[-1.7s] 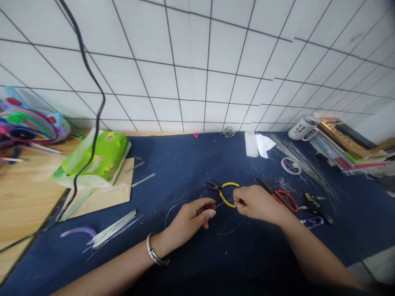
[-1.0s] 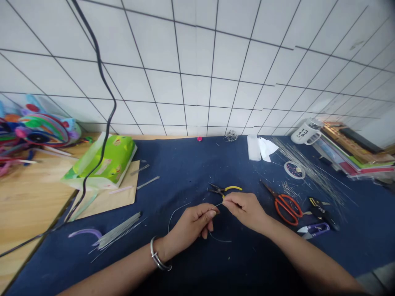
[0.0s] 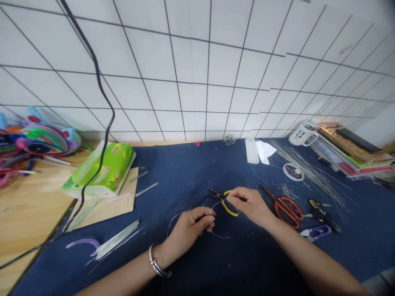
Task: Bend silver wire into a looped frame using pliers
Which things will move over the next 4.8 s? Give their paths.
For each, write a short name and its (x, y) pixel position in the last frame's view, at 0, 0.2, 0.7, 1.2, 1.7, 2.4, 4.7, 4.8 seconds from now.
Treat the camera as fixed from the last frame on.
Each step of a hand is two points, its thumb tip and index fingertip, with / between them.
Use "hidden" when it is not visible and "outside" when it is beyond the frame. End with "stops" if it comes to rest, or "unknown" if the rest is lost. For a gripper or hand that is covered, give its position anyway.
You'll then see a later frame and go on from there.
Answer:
thin curved silver wire: (212, 208) (211, 207) (212, 208) (213, 208) (213, 209) (214, 209) (204, 197) (203, 196)
left hand: (213, 216)/(217, 216) (213, 216)/(216, 214) (212, 213)/(215, 214) (212, 213)/(215, 214) (213, 213)/(215, 214) (213, 213)/(216, 215) (205, 203)/(207, 205) (204, 202)/(207, 204)
right hand: (231, 198)/(231, 203) (230, 198)/(229, 203) (231, 200)/(231, 205) (289, 172)/(286, 171) (292, 173)/(290, 173) (290, 174)/(286, 170) (296, 167)/(297, 168) (297, 167)/(298, 168)

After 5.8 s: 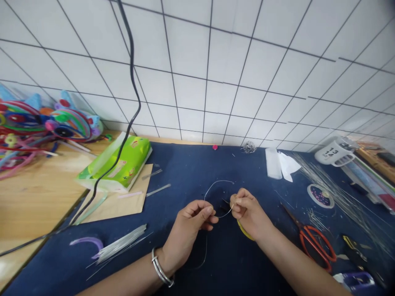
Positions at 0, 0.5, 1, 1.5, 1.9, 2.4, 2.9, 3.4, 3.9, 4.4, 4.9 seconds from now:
thin curved silver wire: (206, 197) (216, 207) (212, 207) (213, 216) (211, 215) (208, 219) (206, 212) (205, 218) (207, 218) (204, 205) (202, 203)
left hand: (212, 207)/(213, 209) (220, 216)/(222, 216) (220, 216)/(225, 217) (230, 242)/(232, 238) (234, 246)/(234, 240) (231, 241)/(232, 246) (227, 238)/(224, 245) (217, 219)/(216, 230) (218, 220)/(215, 230) (218, 224)/(216, 232) (217, 222)/(217, 229)
right hand: (236, 201)/(242, 199) (234, 207)/(240, 205) (229, 200)/(233, 201) (231, 210)/(236, 211) (233, 208)/(239, 210) (231, 213)/(236, 212) (236, 213)/(240, 210) (236, 214)/(237, 212) (239, 203)/(234, 209) (247, 194)/(226, 192) (247, 195)/(220, 195)

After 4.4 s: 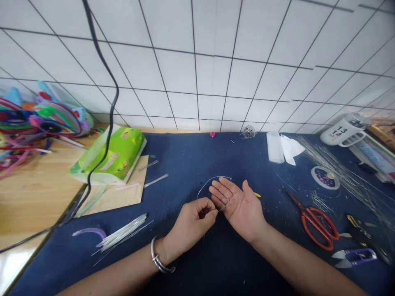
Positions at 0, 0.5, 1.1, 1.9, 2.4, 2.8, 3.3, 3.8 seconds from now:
pinch of small purple beads: (228, 201) (223, 203) stops
right hand: (246, 180)/(224, 179) (246, 181)/(217, 182) stops

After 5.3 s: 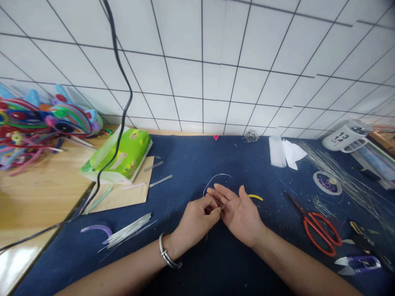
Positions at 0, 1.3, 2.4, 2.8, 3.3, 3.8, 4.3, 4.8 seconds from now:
pinch of small purple beads: (225, 207) (225, 206) hidden hidden hidden (235, 199) stops
left hand: (217, 209)/(216, 216) (220, 208)/(219, 215) (219, 202)/(217, 211) (221, 203)/(221, 208) (220, 208)/(220, 212) (218, 209)/(218, 214) (215, 211)/(215, 216) (214, 213)/(214, 218)
right hand: (243, 185)/(217, 185) (245, 184)/(222, 181) (233, 194)/(225, 191) (232, 194)/(229, 198) (234, 193)/(233, 199) (251, 181)/(235, 180) stops

